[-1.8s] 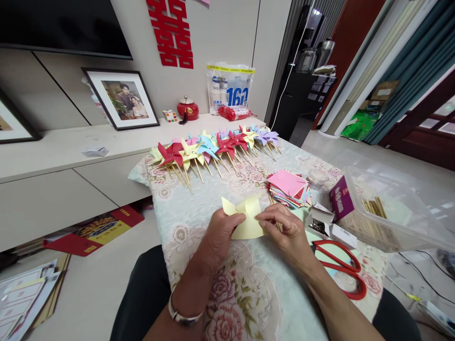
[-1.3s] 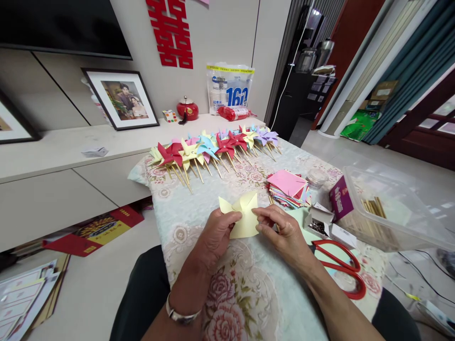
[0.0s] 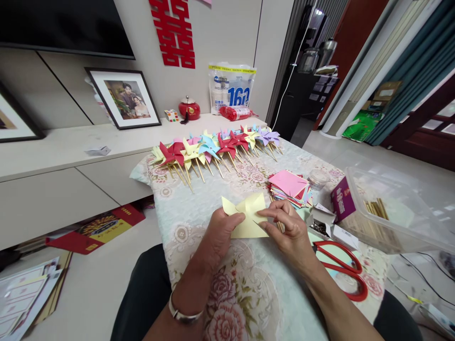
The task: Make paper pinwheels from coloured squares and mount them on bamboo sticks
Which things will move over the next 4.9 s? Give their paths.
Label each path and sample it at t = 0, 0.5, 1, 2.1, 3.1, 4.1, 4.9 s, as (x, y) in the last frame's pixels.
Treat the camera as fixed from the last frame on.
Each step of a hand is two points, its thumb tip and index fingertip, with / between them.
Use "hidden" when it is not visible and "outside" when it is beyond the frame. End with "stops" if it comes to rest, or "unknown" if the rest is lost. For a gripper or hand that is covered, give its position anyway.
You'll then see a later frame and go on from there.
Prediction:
yellow paper pinwheel: (247, 217) (245, 216) (244, 216) (251, 222) (251, 224) stops
left hand: (249, 216)/(251, 209) (247, 214)/(249, 208) (248, 216)/(248, 211) (255, 226)/(255, 226) (256, 229)/(253, 227) stops
right hand: (263, 220)/(257, 213) (262, 221)/(253, 218) (263, 224)/(250, 224) (259, 230)/(264, 237) (262, 233)/(267, 239) stops

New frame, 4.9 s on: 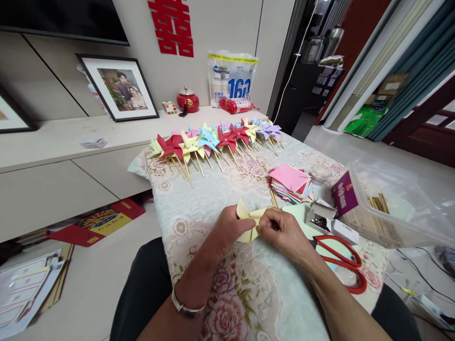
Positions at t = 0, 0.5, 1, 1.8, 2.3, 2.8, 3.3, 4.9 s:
yellow paper pinwheel: (252, 220) (252, 220) (252, 219) (257, 227) (263, 232) (268, 226) (276, 211) (251, 214)
left hand: (256, 225)/(253, 224) (257, 224)/(254, 223) (257, 224)/(256, 222) (252, 232)/(254, 231) (264, 239)/(267, 239) (268, 223)/(266, 217) (285, 212)/(276, 205) (253, 211)/(252, 209)
right hand: (262, 227)/(267, 233) (262, 227)/(266, 234) (260, 227)/(265, 233) (263, 232)/(258, 196) (266, 235)/(255, 200) (271, 228)/(265, 192) (280, 214)/(282, 183) (272, 226)/(261, 223)

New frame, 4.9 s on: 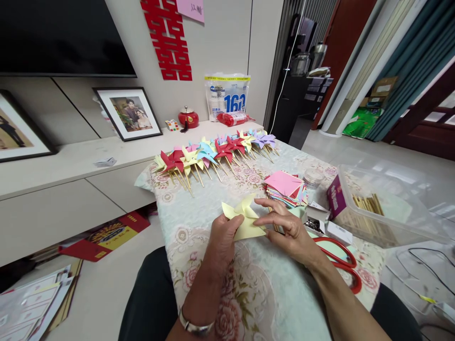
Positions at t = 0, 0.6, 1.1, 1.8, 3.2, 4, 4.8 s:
yellow paper pinwheel: (245, 219) (247, 220) (252, 223) (253, 224) (253, 225) (254, 224) (251, 220)
left hand: (247, 216)/(247, 215) (251, 220)/(251, 216) (257, 225)/(256, 223) (259, 226)/(258, 224) (258, 227)/(257, 226) (256, 227)/(256, 226) (253, 222)/(253, 222)
right hand: (264, 229)/(253, 227) (259, 228)/(257, 230) (262, 226)/(262, 233) (264, 227)/(264, 233) (262, 228)/(263, 235) (265, 226)/(265, 228) (316, 220)/(312, 228)

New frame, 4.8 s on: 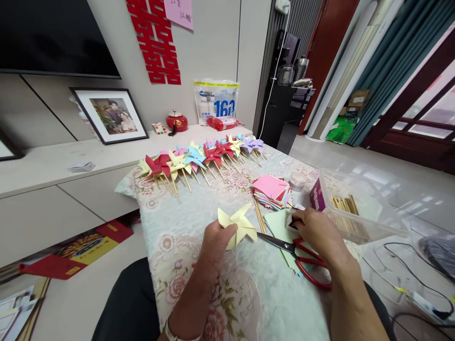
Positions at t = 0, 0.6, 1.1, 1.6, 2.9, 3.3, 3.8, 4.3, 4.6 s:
yellow paper pinwheel: (237, 224) (237, 224) (238, 225) (237, 225) (238, 225) (236, 222) (254, 236) stops
left hand: (240, 226)/(240, 225) (240, 226)/(240, 225) (240, 226)/(240, 225) (240, 225)/(239, 225) (239, 226)/(239, 225) (238, 221)/(239, 222) (254, 239)/(264, 222) (254, 240)/(263, 220) (252, 239)/(261, 222)
right hand: (299, 221)/(296, 228) (297, 223)/(294, 227) (303, 223)/(295, 227) (298, 220)/(295, 227) (298, 215)/(297, 223) (292, 213)/(292, 220) (267, 221)/(268, 228) (266, 221)/(265, 228) (260, 223)/(260, 229)

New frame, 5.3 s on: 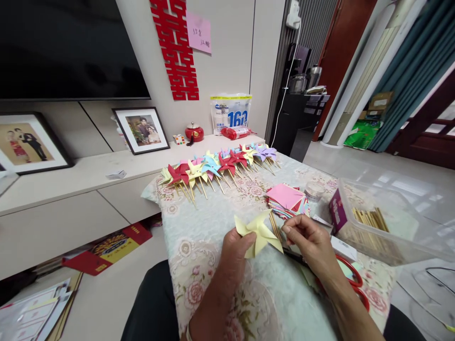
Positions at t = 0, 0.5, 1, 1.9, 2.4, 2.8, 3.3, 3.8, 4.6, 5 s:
yellow paper pinwheel: (257, 234) (256, 233) (258, 232) (258, 233) (260, 234) (261, 235) (262, 235) (264, 235) stops
small metal pin: (281, 228) (266, 237) (264, 237) (265, 238) hidden hidden hidden hidden hidden hidden
left hand: (260, 233)/(261, 228) (262, 234)/(261, 230) (266, 238)/(266, 233) (264, 238)/(263, 237) (264, 239)/(263, 238) (265, 238)/(264, 237) (268, 238)/(264, 233) (268, 239)/(266, 236) (270, 241)/(267, 236) (271, 242)/(268, 237)
right hand: (283, 226)/(285, 232) (273, 235)/(269, 244) (267, 236)/(267, 244) (268, 236)/(268, 244) (266, 235)/(271, 229) (266, 235)/(274, 208) (267, 235)/(272, 211) (268, 236)/(269, 216) (270, 237)/(269, 218) (271, 237)/(268, 221)

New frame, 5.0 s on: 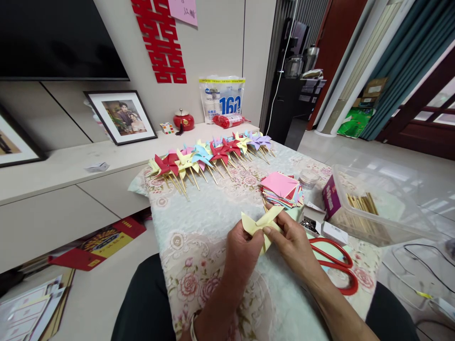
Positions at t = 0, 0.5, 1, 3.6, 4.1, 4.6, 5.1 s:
yellow paper pinwheel: (261, 225) (260, 226) (255, 224) (242, 221) (242, 220) (237, 219) (222, 212)
left hand: (265, 231)/(262, 226) (271, 227)/(266, 219) (262, 224)/(259, 214) (248, 219)/(247, 213) (248, 219)/(248, 214) (242, 216)/(243, 212) (228, 209)/(227, 207)

